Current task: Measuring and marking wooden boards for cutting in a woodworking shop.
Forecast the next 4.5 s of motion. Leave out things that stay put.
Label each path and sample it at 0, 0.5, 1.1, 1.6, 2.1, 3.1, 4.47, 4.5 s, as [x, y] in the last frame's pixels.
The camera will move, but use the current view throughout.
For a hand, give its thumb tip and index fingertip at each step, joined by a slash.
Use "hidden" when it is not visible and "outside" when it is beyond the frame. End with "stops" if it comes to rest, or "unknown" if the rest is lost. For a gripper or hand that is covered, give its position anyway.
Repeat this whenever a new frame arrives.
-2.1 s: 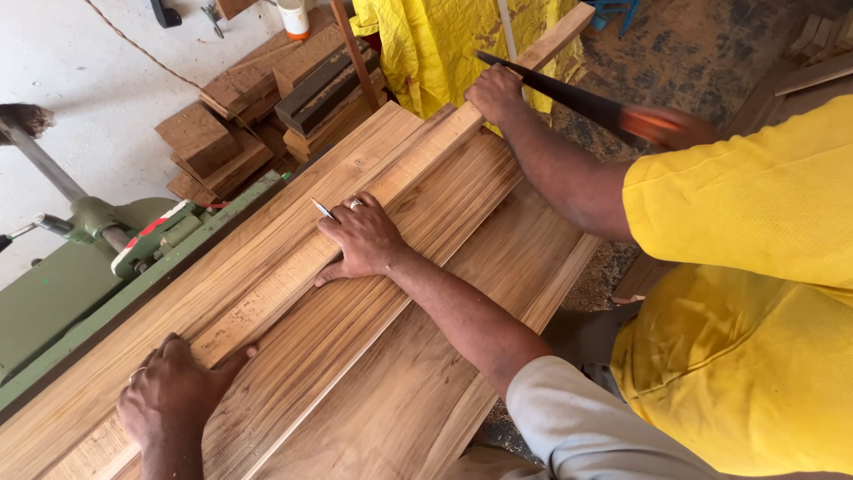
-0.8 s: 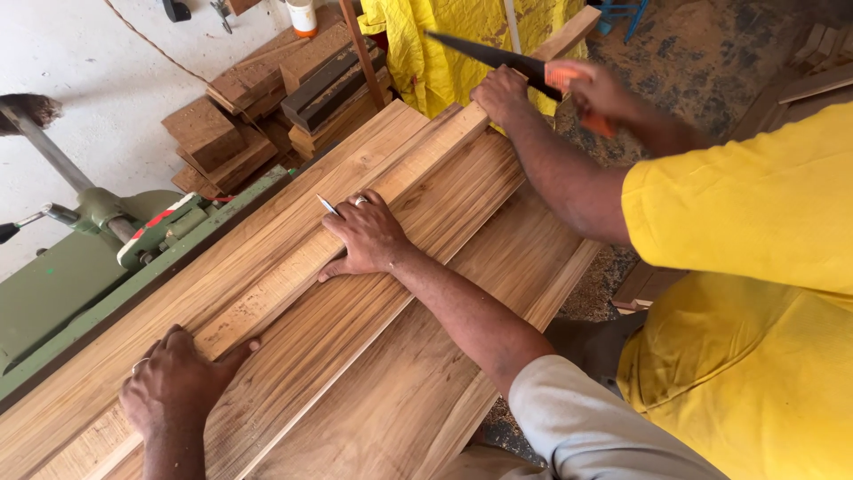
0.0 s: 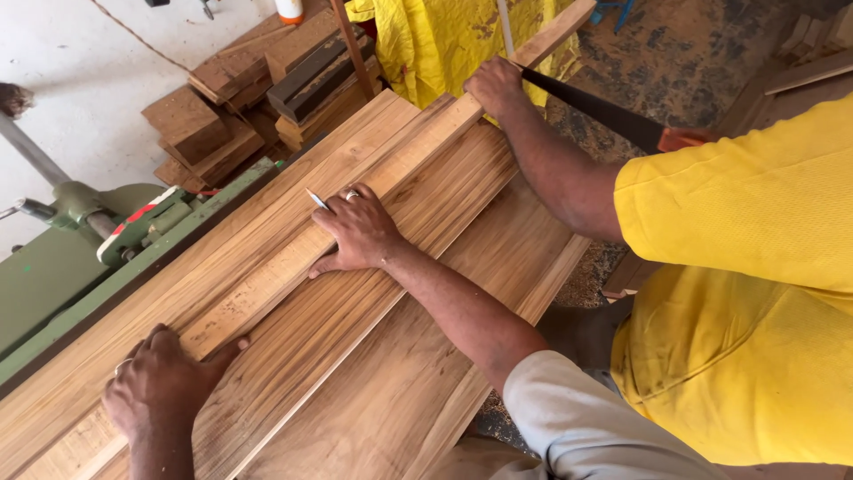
short pencil: [319, 201] [319, 200] [319, 200] [320, 200] [321, 200] [333, 208] [339, 208] [341, 208]
left hand: [246, 347]/[176, 367] [249, 346]/[180, 366] [247, 346]/[178, 367] [249, 346]/[179, 365] [251, 345]/[182, 367] [256, 355]/[181, 354] [260, 343]/[186, 331] [261, 343]/[188, 330]
right hand: [317, 280]/[322, 211] [316, 278]/[323, 210] [316, 280]/[320, 209] [317, 280]/[322, 211] [318, 281]/[324, 212] [328, 290]/[336, 220] [331, 286]/[344, 218] [331, 286]/[345, 218]

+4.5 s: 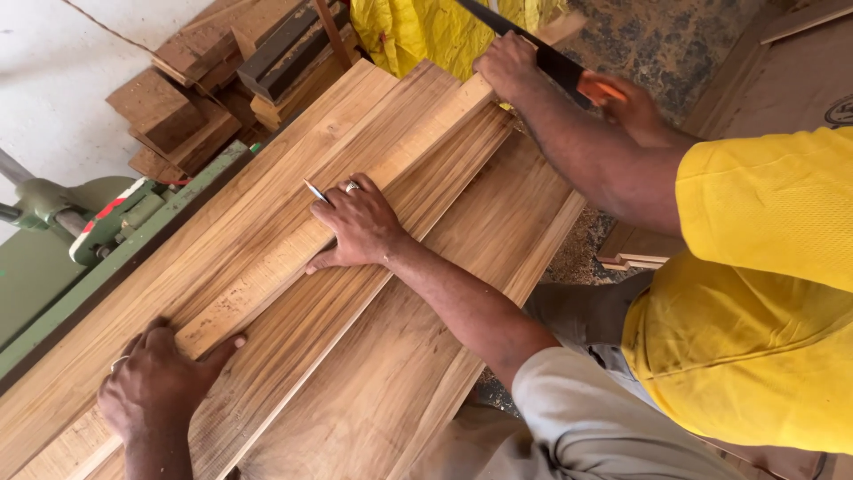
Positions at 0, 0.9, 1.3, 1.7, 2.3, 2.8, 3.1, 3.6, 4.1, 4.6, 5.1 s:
long narrow wooden strip: [257, 280] [245, 288] [141, 381] [136, 406] [183, 350] [126, 405] [108, 427] outside [68, 479] [102, 453] outside
short pencil: [317, 192] [312, 188] [320, 167] [322, 171] [298, 197] [312, 199] [309, 199] [212, 297] [287, 460] [194, 379] [134, 407]
left hand: [242, 341]/[162, 332] [250, 330]/[166, 325] [250, 329]/[170, 321] [244, 386]/[159, 361] [180, 360]/[138, 374] [104, 476]/outside outside outside outside outside outside
right hand: [313, 276]/[322, 203] [312, 268]/[315, 202] [330, 235]/[333, 194] [334, 234]/[333, 192] [297, 247]/[298, 215] [314, 252]/[286, 219] [309, 246]/[282, 219] [206, 321]/[221, 309] [274, 471]/[239, 467] [173, 393]/[168, 390] [124, 422]/[119, 418]

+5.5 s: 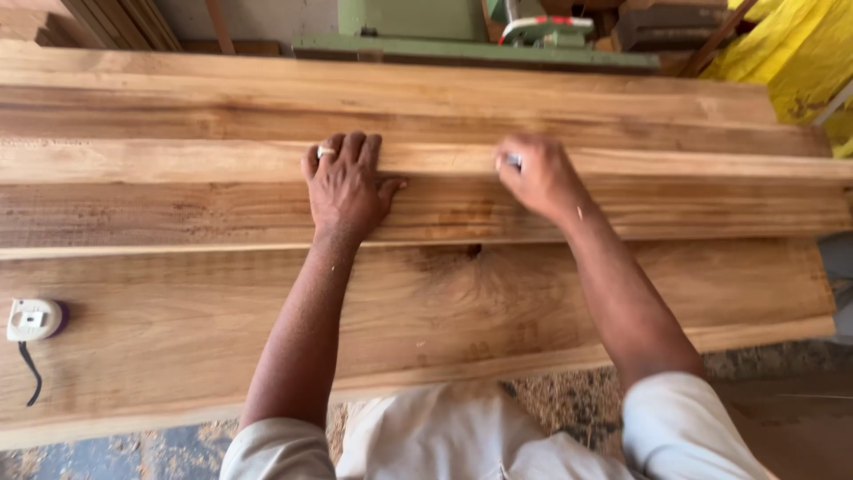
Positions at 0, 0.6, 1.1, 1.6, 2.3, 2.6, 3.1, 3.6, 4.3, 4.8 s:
long narrow wooden strip: [416, 159] [428, 170] [446, 178] [462, 143] [394, 105] [371, 99] [390, 94] [398, 201] [452, 358] [451, 339]
short pencil: [513, 160] [648, 162] [643, 191] hidden hidden hidden [597, 114] [592, 198] [632, 321] hidden
wide dark-grained wooden board: [460, 204] [460, 204] [460, 204] [460, 204] [460, 204] [460, 204] [460, 204] [460, 204] [460, 204] [480, 180]
left hand: [404, 184]/[373, 136] [404, 187]/[372, 137] [391, 195]/[366, 151] [361, 162]/[331, 128] [367, 142]/[327, 87] [351, 143]/[312, 95] [360, 141]/[328, 91] [345, 241]/[308, 198] [431, 367]/[400, 318] [419, 251]/[445, 219]
right hand: [497, 164]/[497, 163] [636, 165]/[630, 157] [616, 193]/[635, 159] [594, 166]/[613, 133] [578, 124]/[588, 104] [569, 123]/[582, 102] [584, 130]/[600, 110] [570, 206]/[578, 176] [607, 335]/[626, 289] [579, 250]/[584, 218]

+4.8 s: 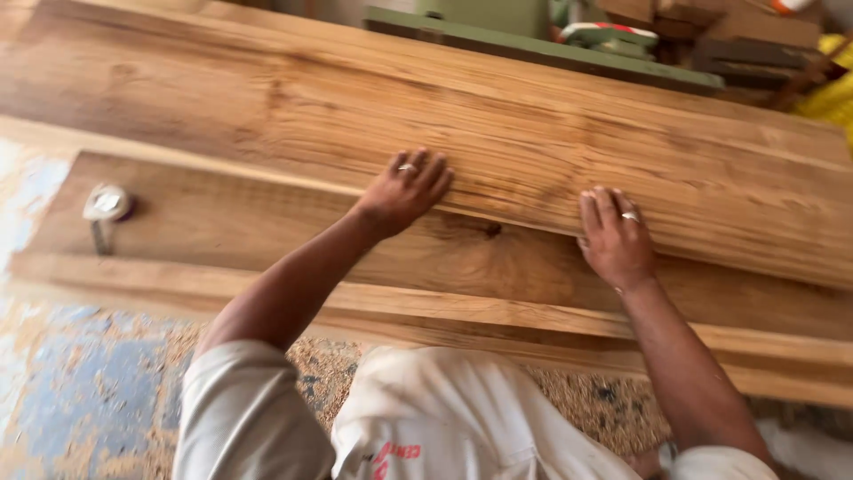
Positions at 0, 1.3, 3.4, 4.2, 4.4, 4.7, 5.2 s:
long narrow wooden strip: [440, 307] [440, 307] [484, 259] [425, 97] [429, 100] [437, 104] [439, 117]
short pencil: hidden hidden hidden [586, 125] [586, 126] [586, 134] [585, 144]
wide dark-grained wooden board: [493, 149] [476, 83] [458, 205] stops
left hand: [420, 202]/[448, 172] [395, 37]/outside unknown

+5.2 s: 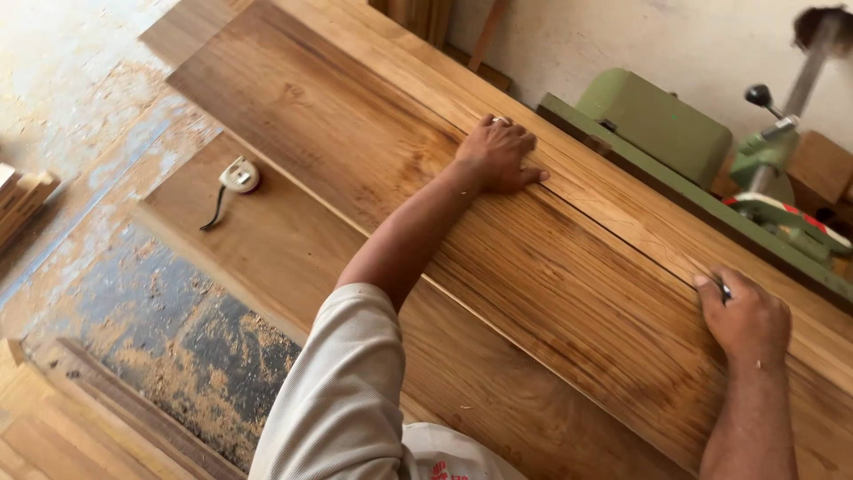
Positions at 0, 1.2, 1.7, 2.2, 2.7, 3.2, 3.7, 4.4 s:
long narrow wooden strip: [580, 191] [612, 229] [596, 204] [612, 208] [613, 230] [595, 223] stops
short pencil: [722, 289] hidden [780, 298] [731, 304] outside outside outside outside
left hand: [547, 174]/[526, 144] [570, 198]/[540, 171] [593, 169]/[555, 167] [599, 171]/[562, 172] [588, 181]/[555, 173] stops
right hand: [698, 275]/[715, 273] [707, 279]/[725, 288] [767, 281]/[781, 270] [722, 295]/[726, 288] outside outside outside outside

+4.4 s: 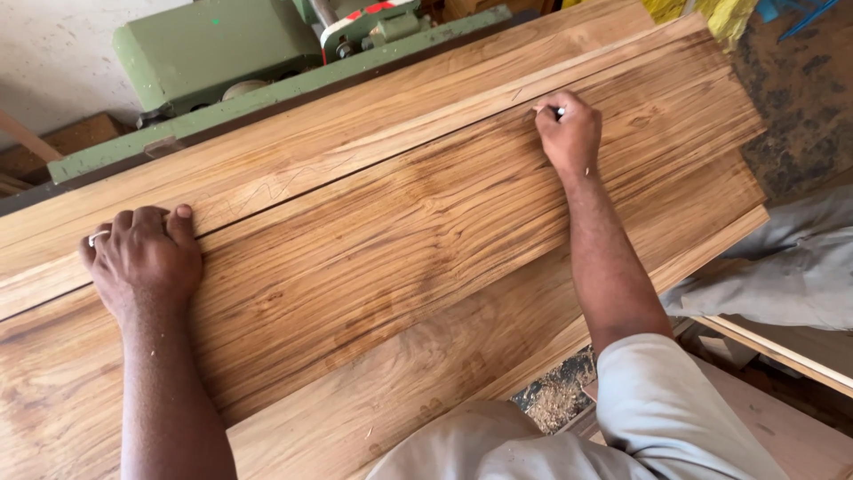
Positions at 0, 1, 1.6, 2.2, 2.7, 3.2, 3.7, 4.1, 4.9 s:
long narrow wooden strip: [267, 191] [250, 127] stops
short pencil: [553, 111] [525, 135] [358, 248] [286, 268] [443, 199] [510, 176] [523, 175] [486, 176] [257, 344]
left hand: [176, 206]/[156, 223] [170, 187]/[139, 181] [111, 332]/[57, 316] [65, 360]/outside [66, 350]/outside [91, 325]/[13, 318] [157, 313]/[73, 300] [265, 408]/[213, 383] outside
right hand: [539, 113]/[536, 110] [513, 133]/[509, 124] [343, 254]/[341, 247] [271, 258]/[274, 258] [431, 195]/[430, 191] [492, 197]/[497, 176] [510, 192]/[512, 175] [484, 185]/[480, 171] [240, 345]/[233, 345]

